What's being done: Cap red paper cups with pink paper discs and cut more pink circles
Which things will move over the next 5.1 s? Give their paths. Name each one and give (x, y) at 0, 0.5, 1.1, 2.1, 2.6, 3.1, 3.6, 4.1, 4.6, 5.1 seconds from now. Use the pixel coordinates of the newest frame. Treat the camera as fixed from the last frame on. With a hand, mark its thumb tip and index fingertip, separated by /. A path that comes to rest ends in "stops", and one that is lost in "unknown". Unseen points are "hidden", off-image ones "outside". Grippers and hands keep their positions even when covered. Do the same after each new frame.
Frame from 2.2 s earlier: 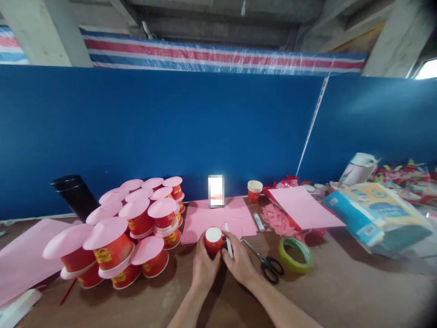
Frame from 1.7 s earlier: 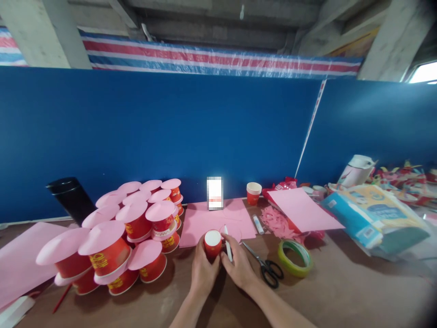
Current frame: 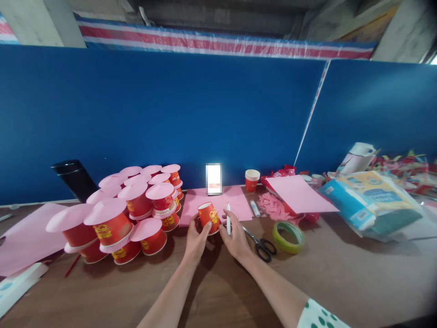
red paper cup: (209, 219) (207, 219) (208, 218) (206, 217) (207, 218) (208, 221) (212, 225) (213, 227) (213, 227) (208, 226)
white marker pen: (229, 221) (227, 222) (226, 222) (230, 212) (230, 215) (248, 202) (248, 207) (249, 212) (249, 218) (249, 218)
left hand: (209, 221)/(202, 213) (212, 221)/(201, 213) (212, 221)/(201, 212) (198, 219)/(205, 213) (201, 217)/(206, 215) (209, 223)/(203, 213) (217, 234)/(208, 215) (223, 237)/(211, 219) (221, 236)/(212, 219) (215, 236)/(204, 217)
right hand: (222, 226)/(224, 211) (222, 227)/(222, 211) (221, 228)/(222, 212) (230, 221)/(226, 208) (227, 222)/(225, 210) (247, 210)/(251, 194) (252, 216)/(247, 202) (246, 214)/(244, 206) (228, 226)/(228, 223) (228, 228)/(226, 230)

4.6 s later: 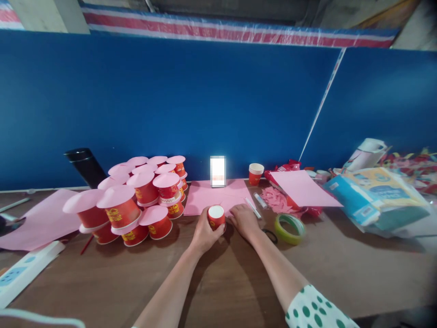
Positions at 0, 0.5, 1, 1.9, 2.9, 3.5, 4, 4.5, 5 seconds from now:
red paper cup: (216, 217) (212, 216) (210, 216) (207, 223) stops
pink paper disc: (229, 208) (228, 214) (231, 231) (225, 252) stops
glue stick: (260, 200) (260, 200) (260, 200) (260, 200) hidden (239, 264) (244, 278) (251, 296) (260, 271)
left hand: (225, 225)/(216, 209) (219, 224)/(209, 206) (217, 223)/(208, 204) (210, 220)/(196, 203) (204, 223)/(197, 208) (247, 265)/(243, 257) unknown
right hand: (231, 216)/(231, 213) (230, 218)/(229, 219) (232, 239)/(230, 241) (275, 248)/(266, 240) (258, 199)/(255, 197) (243, 270)/(240, 283) unknown

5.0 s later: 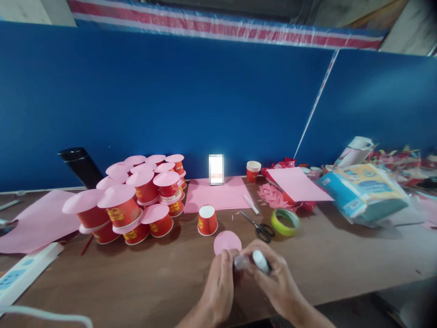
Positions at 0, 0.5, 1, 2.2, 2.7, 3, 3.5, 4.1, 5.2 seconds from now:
red paper cup: (207, 220) (207, 217) (207, 218) (213, 217) stops
glue stick: (261, 261) (266, 203) (260, 204) (236, 212) (234, 213) stops
clear glue stick cap: (240, 262) hidden hidden (260, 207) stops
left hand: (224, 244)/(243, 265) (215, 221)/(201, 204) (214, 222)/(201, 205) (216, 223)/(207, 205) stops
right hand: (247, 263)/(242, 255) (262, 205)/(262, 204) (259, 205)/(260, 206) (233, 211)/(230, 204) (233, 216)/(233, 207) (232, 216)/(232, 210) stops

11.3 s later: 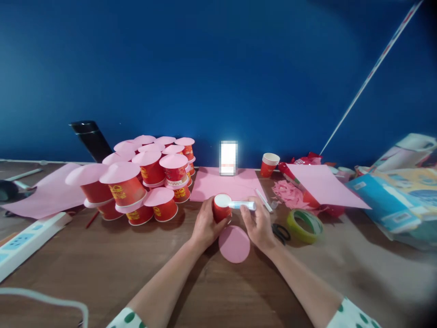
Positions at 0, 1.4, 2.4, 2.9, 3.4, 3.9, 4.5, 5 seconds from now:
red paper cup: (222, 208) (222, 208) (222, 208) (219, 207) (206, 200) (219, 205) stops
glue stick: (242, 205) (241, 208) (236, 215) (259, 191) (253, 193) (246, 202) hidden hidden
left hand: (227, 217)/(220, 198) (228, 215)/(220, 197) (227, 216)/(218, 197) (225, 214)/(215, 194) (215, 205)/(197, 189) (222, 212)/(213, 193) (223, 214)/(216, 194) (223, 214)/(216, 194)
right hand: (244, 207)/(242, 204) (241, 210)/(241, 207) (237, 216)/(236, 212) (258, 197)/(260, 190) (254, 198)/(254, 193) (247, 204)/(248, 203) (229, 208)/(226, 193) (225, 207)/(223, 194)

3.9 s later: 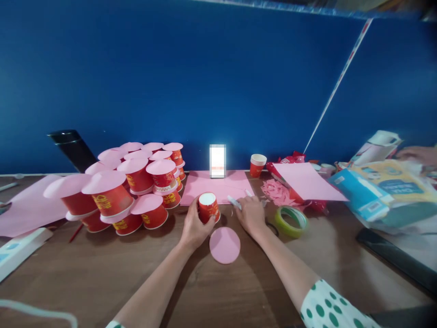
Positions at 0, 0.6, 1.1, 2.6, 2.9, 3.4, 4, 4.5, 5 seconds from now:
right hand: (237, 205)/(238, 204) (218, 210)/(214, 196) (213, 210)/(211, 197) (217, 208)/(217, 194) (218, 207)/(218, 193) (219, 207)/(219, 202) (220, 207)/(220, 210) stops

